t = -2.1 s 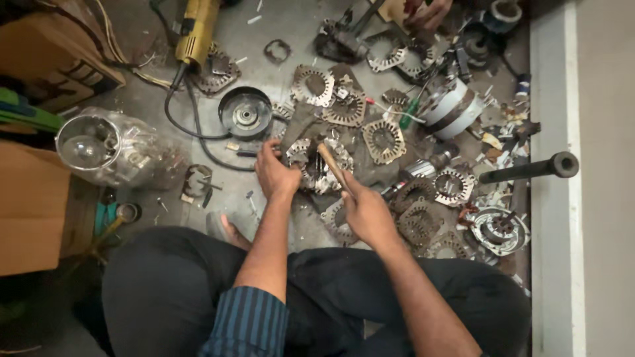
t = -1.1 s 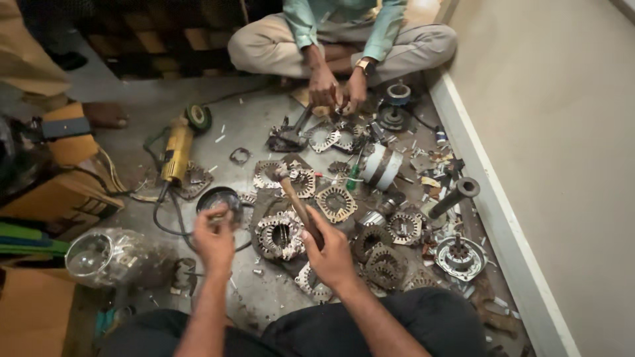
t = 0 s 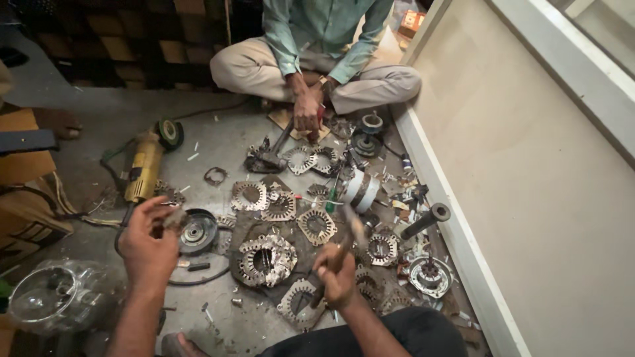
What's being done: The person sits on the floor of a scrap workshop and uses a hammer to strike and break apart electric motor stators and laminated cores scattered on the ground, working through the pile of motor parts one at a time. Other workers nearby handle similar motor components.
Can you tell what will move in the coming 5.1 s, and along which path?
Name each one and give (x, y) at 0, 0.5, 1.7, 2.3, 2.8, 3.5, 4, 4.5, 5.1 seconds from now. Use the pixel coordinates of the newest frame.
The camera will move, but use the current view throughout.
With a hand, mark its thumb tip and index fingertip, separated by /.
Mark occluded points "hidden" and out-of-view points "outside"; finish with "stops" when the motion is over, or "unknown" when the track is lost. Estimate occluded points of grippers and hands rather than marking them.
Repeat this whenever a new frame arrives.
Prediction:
wooden-handled hammer: (344, 248) (279, 282) (328, 237) (330, 242) (344, 234) (335, 235) (325, 241) (320, 256) (305, 279)
small metal punch: (174, 219) (203, 231) (145, 225) (141, 215) (151, 220) (181, 223) (203, 230) (218, 230) (240, 246)
left hand: (173, 225)/(165, 200) (193, 237)/(202, 213) (142, 224)/(143, 212) (148, 219)/(155, 208) (156, 217)/(151, 205) (176, 220)/(178, 206) (212, 234)/(214, 219) (225, 236)/(230, 224) (241, 246)/(240, 237)
right hand: (319, 272)/(317, 268) (298, 285)/(296, 278) (328, 238)/(318, 233) (324, 247)/(319, 236) (337, 244)/(332, 227) (329, 250)/(323, 233) (319, 258)/(313, 241) (314, 276)/(307, 257) (302, 294)/(298, 276)

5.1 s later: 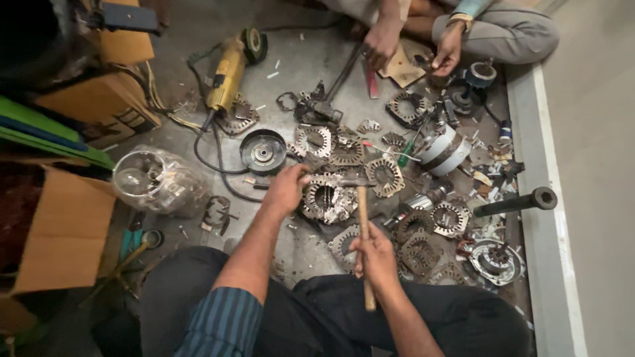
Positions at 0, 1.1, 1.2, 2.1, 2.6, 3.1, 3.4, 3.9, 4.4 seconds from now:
wooden-handled hammer: (364, 226) (332, 215) (331, 216) (340, 210) (337, 209) (335, 207) (338, 207) stops
small metal punch: (306, 177) (304, 198) (305, 198) (307, 197) (308, 196) (309, 194) (310, 194) (313, 193) (315, 198)
left hand: (307, 177)/(307, 168) (307, 194)/(303, 195) (309, 196)/(303, 195) (310, 195)/(305, 191) (309, 196)/(305, 194) (311, 196)/(307, 194) (310, 195)/(306, 193) (310, 194)/(306, 193) (317, 200)/(315, 190)
right hand: (359, 239)/(357, 221) (336, 244)/(340, 211) (334, 245)/(340, 212) (340, 242)/(347, 213) (339, 241)/(348, 210) (339, 239)/(346, 209) (344, 239)/(348, 209) stops

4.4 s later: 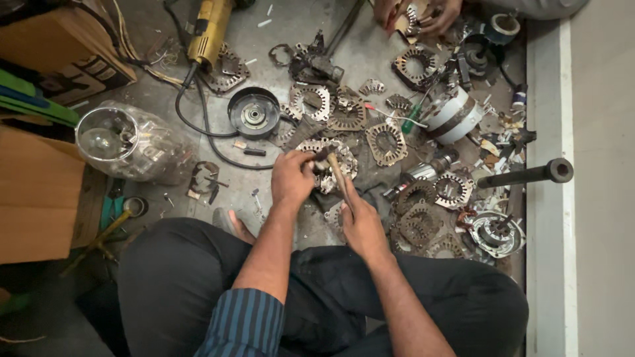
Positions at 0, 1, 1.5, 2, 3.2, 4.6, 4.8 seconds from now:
wooden-handled hammer: (339, 178) (356, 165) (352, 160) (356, 176) (344, 181) (359, 161) (357, 163)
small metal punch: (312, 164) (305, 158) (298, 162) (300, 160) (287, 145) (276, 153) (293, 149)
left hand: (313, 165)/(311, 155) (316, 159)/(305, 159) (306, 164)/(301, 140) (309, 169)/(308, 145) (300, 148)/(296, 134) (286, 156)/(280, 148) (300, 155)/(291, 149)
right hand: (344, 207)/(348, 177) (351, 189)/(364, 162) (348, 186)/(360, 156) (347, 186)/(343, 171) (336, 195)/(334, 179) (340, 195)/(342, 184) (343, 199)/(343, 186)

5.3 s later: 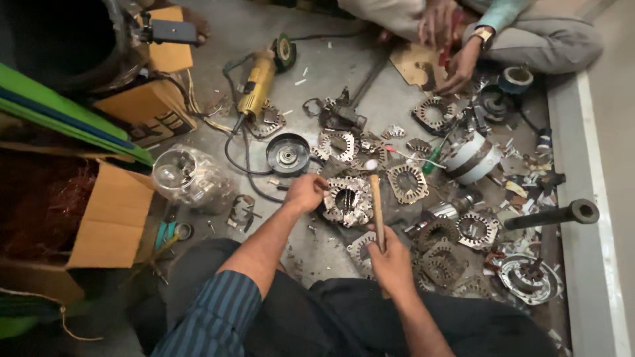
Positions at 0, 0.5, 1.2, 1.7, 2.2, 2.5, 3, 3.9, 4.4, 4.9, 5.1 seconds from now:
wooden-handled hammer: (378, 211) (354, 218) (351, 216) (347, 214) (354, 208) (370, 209) (357, 214) (352, 221) (353, 216) (361, 214) (372, 211)
small metal punch: (324, 188) (323, 190) (327, 193) (323, 195) (325, 198) (324, 196) (327, 195) (328, 194) (328, 196) (336, 190) (339, 198)
left hand: (327, 192)/(327, 187) (331, 187)/(325, 188) (329, 187)/(326, 189) (325, 197)/(322, 196) (325, 193)/(321, 199) (325, 193)/(326, 193) (328, 193)/(325, 195) (330, 191)/(327, 192) (330, 193)/(326, 193) (336, 195)/(333, 191) (343, 203)/(336, 193)
right hand: (370, 242)/(372, 226) (364, 253)/(367, 230) (359, 255)/(363, 224) (351, 247)/(358, 219) (359, 247)/(364, 216) (365, 241)/(369, 213) (359, 242)/(366, 220) (353, 253)/(361, 230) (355, 253)/(364, 227) (360, 247)/(368, 225) (366, 245)/(379, 223)

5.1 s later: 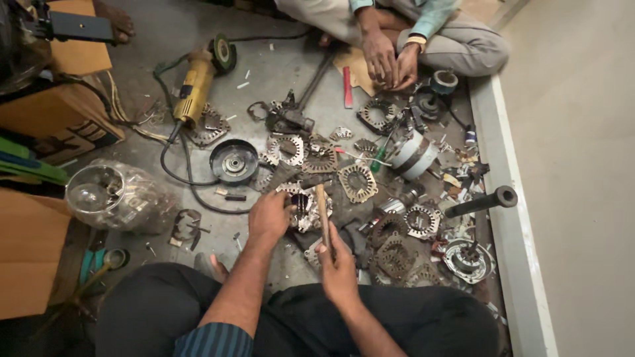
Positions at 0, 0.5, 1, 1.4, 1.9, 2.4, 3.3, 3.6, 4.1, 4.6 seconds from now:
wooden-handled hammer: (323, 213) (309, 214) (305, 216) (306, 209) (307, 215) (303, 216) (354, 211) (317, 216) (316, 223) (375, 187)
left hand: (294, 207)/(287, 198) (286, 208)/(275, 204) (282, 204)/(276, 203) (280, 207)/(276, 205) (279, 205)/(275, 203) (276, 206)/(273, 193) (234, 152)/(233, 145) (237, 153)/(237, 146) (244, 154)/(245, 146) (291, 202)/(284, 186)
right hand: (321, 247)/(331, 224) (320, 254)/(323, 227) (318, 253)/(318, 225) (319, 251)/(321, 222) (321, 255)/(322, 225) (317, 252)/(318, 223) (341, 246)/(350, 223) (327, 247)/(329, 222) (328, 253)/(331, 228) (362, 226)/(375, 202)

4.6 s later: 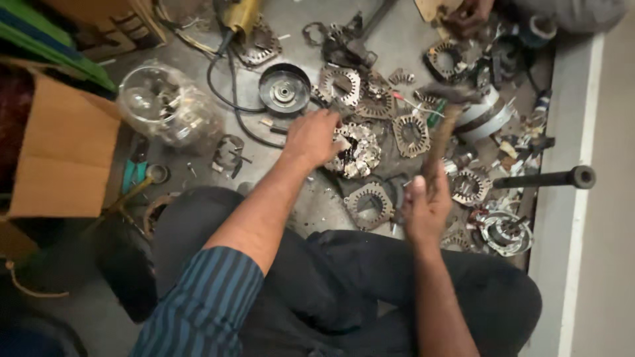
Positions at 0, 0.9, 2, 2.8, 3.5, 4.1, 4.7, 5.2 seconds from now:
wooden-handled hammer: (439, 142) (399, 147) (380, 154) (379, 154) (379, 151) (390, 165) (386, 184) (384, 177)
small metal punch: (340, 140) (328, 139) hidden (339, 141) (322, 136) (329, 141) stops
left hand: (339, 144)/(335, 124) (330, 141)/(323, 136) (324, 148)/(327, 150) (333, 146)/(335, 142) (312, 132)/(322, 128) (294, 85)/(288, 75) (302, 99)/(296, 93) (300, 95)/(297, 90)
right hand: (415, 181)/(432, 158) (387, 188)/(397, 167) (372, 190)/(380, 168) (372, 191)/(380, 169) (372, 189)/(379, 167) (385, 196)/(385, 186) (380, 199)/(380, 190) (378, 196)/(380, 190)

